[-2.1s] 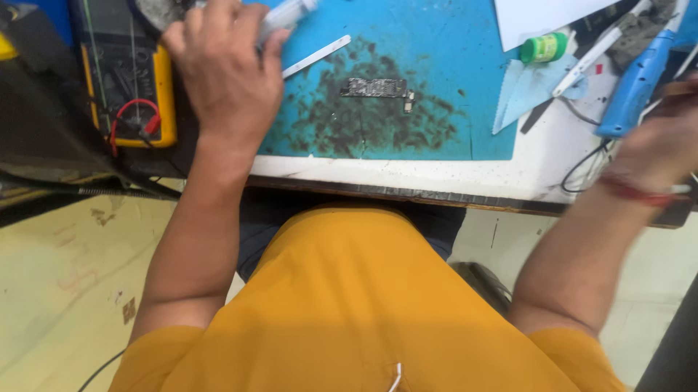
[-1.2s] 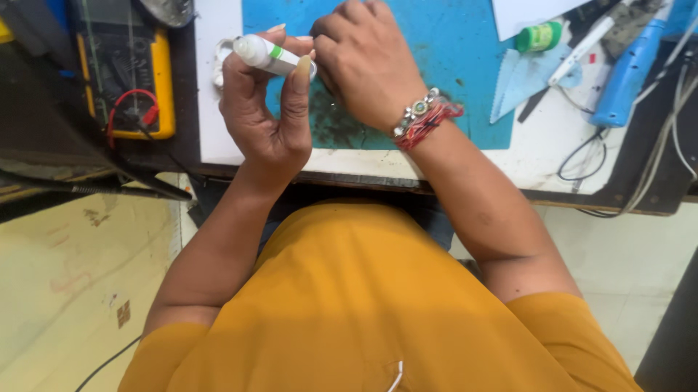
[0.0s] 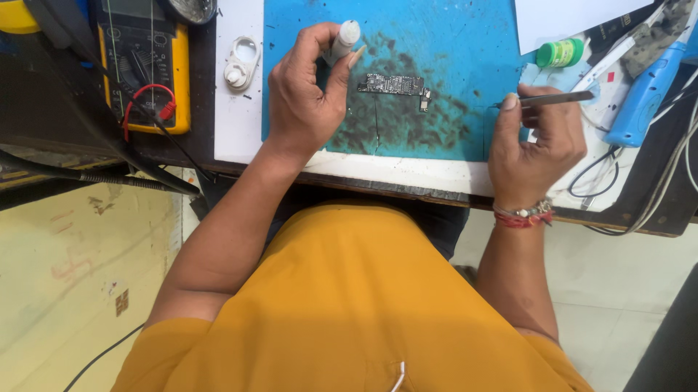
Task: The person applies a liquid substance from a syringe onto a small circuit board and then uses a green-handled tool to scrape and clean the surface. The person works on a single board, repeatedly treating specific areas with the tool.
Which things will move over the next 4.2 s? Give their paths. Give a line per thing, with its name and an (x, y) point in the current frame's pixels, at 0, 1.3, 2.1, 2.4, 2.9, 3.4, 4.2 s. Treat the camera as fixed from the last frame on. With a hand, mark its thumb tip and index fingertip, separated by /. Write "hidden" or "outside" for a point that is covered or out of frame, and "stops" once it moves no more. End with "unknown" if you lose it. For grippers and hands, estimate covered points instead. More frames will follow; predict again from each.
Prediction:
clear plastic syringe: (344, 41) (342, 39) outside stops
metal tweezers: (540, 100) (426, 67) (474, 122) (449, 138) (439, 103) (426, 108) (429, 103)
small circuit board: (395, 86) (395, 86) (400, 89) (398, 110) (398, 79) (400, 94) (397, 91)
left hand: (357, 53)/(345, 39) (357, 48)/(343, 38) (364, 107)/(363, 81) (364, 120)/(356, 84) (363, 93)/(364, 69) stops
right hand: (517, 96)/(526, 87) (408, 68)/(420, 54) (460, 119)/(463, 106) (433, 125)/(441, 112) (420, 104)/(425, 91) (416, 108)/(419, 97) (415, 108)/(419, 96)

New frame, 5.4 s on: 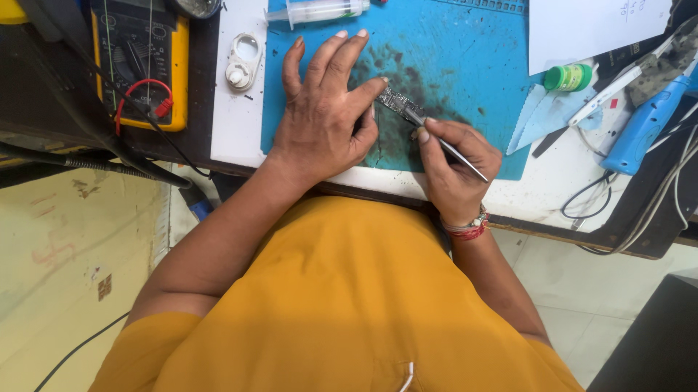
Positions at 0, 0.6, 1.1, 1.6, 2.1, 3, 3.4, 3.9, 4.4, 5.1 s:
metal tweezers: (445, 145) (478, 133) (497, 78) stops
small circuit board: (400, 105) (404, 112) (407, 112) (411, 116) (400, 108) (397, 100) stops
green-handled corded soldering tool: hidden hidden hidden hidden (465, 136) (449, 142) stops
left hand: (366, 112)/(375, 90) (371, 115)/(382, 89) (375, 118)/(388, 90) (381, 121)/(385, 103) (376, 114)/(374, 96) stops
right hand: (426, 132)/(430, 122) (458, 127)/(474, 104) outside unknown

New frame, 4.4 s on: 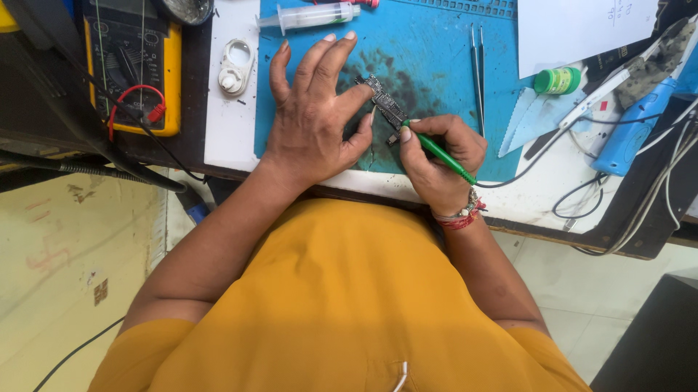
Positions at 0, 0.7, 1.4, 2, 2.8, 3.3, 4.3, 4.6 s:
green-handled corded soldering tool: (435, 149) (438, 147) (439, 146) (438, 147) (451, 139) (444, 146) stops
right hand: (407, 127)/(418, 126) (411, 125)/(421, 124) (413, 124)/(423, 123) (412, 125)/(423, 124) (428, 119)/(438, 112) (421, 124)/(428, 125) stops

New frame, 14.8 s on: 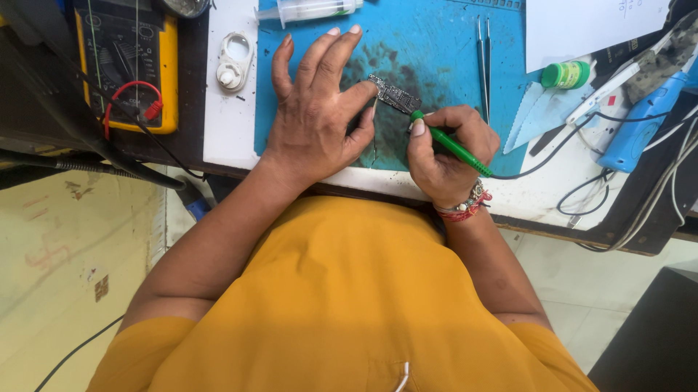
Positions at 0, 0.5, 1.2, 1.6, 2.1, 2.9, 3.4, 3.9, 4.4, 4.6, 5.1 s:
green-handled corded soldering tool: (446, 140) (446, 142) (445, 142) (446, 142) (444, 142) (444, 143) (445, 143) (443, 144) (445, 146) (459, 137) (476, 128)
left hand: (372, 109)/(369, 94) (368, 112)/(365, 98) (372, 109)/(370, 95) (368, 113)/(366, 98) (367, 113)/(365, 100) (369, 112)/(368, 97) (367, 113)/(365, 100) (366, 113)/(365, 100) (370, 111)/(368, 97) (368, 115)/(369, 86) (358, 133)/(376, 112)
right hand: (421, 118)/(431, 121) (421, 119)/(432, 123) (420, 121)/(430, 124) (419, 121)/(430, 124) (420, 121)/(431, 124) (419, 122)/(429, 125) (420, 121)/(430, 124) (419, 122)/(429, 126) (423, 123)/(432, 127) (442, 119)/(452, 115) (462, 113)/(473, 107)

